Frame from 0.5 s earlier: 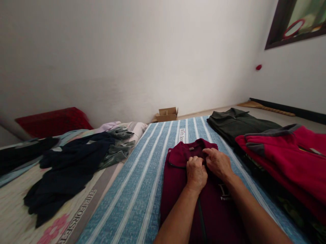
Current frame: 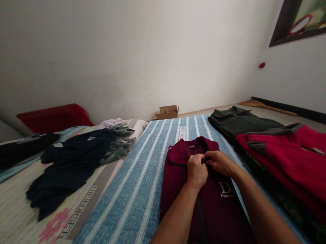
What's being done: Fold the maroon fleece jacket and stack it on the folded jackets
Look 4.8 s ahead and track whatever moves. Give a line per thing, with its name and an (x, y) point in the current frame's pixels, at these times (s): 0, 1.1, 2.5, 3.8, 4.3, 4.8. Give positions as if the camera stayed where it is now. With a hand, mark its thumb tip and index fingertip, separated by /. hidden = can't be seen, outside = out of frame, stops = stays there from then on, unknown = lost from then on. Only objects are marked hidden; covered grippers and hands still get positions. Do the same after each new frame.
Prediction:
maroon fleece jacket: (199, 188) (198, 187) (196, 182) (193, 175) stops
left hand: (202, 165)/(206, 160) (172, 154)/(167, 153) (176, 144)/(175, 138) (180, 139)/(182, 138) (181, 140)/(183, 138) (179, 140)/(180, 138)
right hand: (209, 162)/(202, 162) (197, 157)/(194, 158) (190, 163)/(191, 166) (189, 162)/(190, 164) (199, 139)/(194, 136) (201, 140)/(197, 139)

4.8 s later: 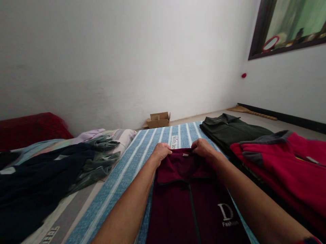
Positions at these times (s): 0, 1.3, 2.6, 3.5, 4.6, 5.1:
maroon fleece jacket: (191, 195) (191, 194) (194, 203) (195, 202) (197, 213) (198, 217)
left hand: (171, 153)/(172, 152) (182, 155)/(182, 156) (173, 151)/(173, 149) (200, 222)/(186, 198) outside/(151, 243) outside
right hand: (195, 152)/(191, 151) (192, 151)/(192, 151) (203, 178)/(203, 174) (210, 219)/(204, 208) (276, 229)/(269, 223) outside

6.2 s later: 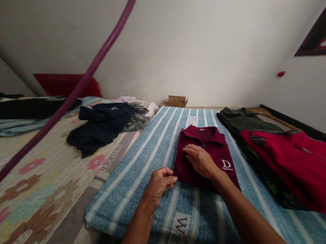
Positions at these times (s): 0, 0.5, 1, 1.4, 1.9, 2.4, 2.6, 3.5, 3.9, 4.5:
left hand: (177, 179)/(174, 178) (179, 176)/(175, 174) (179, 171)/(174, 170) (184, 164)/(181, 162) (186, 161)/(185, 161) (186, 162)/(183, 160) (185, 163)/(181, 162) (177, 160)/(176, 158) (175, 160)/(174, 156) (175, 159)/(174, 157)
right hand: (188, 157)/(183, 153) (185, 151)/(181, 146) (184, 151)/(180, 148) (183, 151)/(180, 151) (183, 150)/(181, 151) (211, 159)/(207, 160) (238, 170)/(237, 170) (230, 167)/(235, 177) (229, 166)/(234, 178) (232, 170)/(233, 177)

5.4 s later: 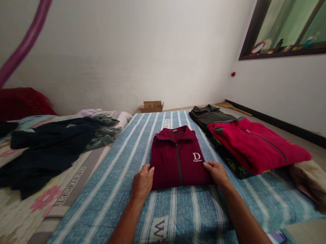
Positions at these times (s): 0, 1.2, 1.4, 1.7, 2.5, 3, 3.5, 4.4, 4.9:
left hand: (151, 169)/(151, 167) (149, 169)/(148, 167) (148, 170)/(148, 167) (152, 166)/(154, 160) (181, 166)/(172, 156) (179, 164)/(171, 154) (178, 163)/(170, 153) unknown
right hand: (202, 164)/(204, 169) (201, 163)/(203, 170) (201, 164)/(204, 171) (201, 164)/(204, 172) (201, 168)/(202, 175) (200, 163)/(199, 166) (199, 160)/(200, 167) (194, 156)/(196, 161) (196, 155)/(198, 161)

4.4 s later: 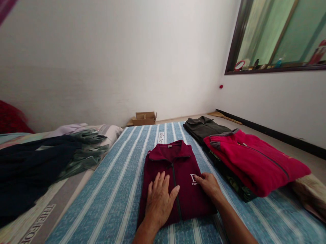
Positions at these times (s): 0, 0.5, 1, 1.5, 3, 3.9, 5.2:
right hand: (194, 176)/(197, 183) (196, 175)/(199, 182) (198, 172)/(199, 179) stops

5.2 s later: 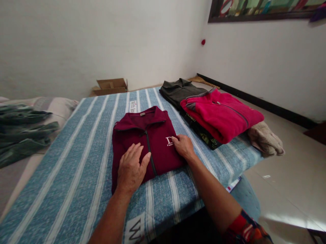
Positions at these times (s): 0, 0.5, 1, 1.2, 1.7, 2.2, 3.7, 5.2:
left hand: (149, 155)/(145, 146) (149, 154)/(145, 145) (149, 152)/(141, 143) (148, 152)/(141, 144) (147, 152)/(140, 144) (148, 152)/(141, 144) (139, 156)/(130, 147) (140, 149)/(133, 140)

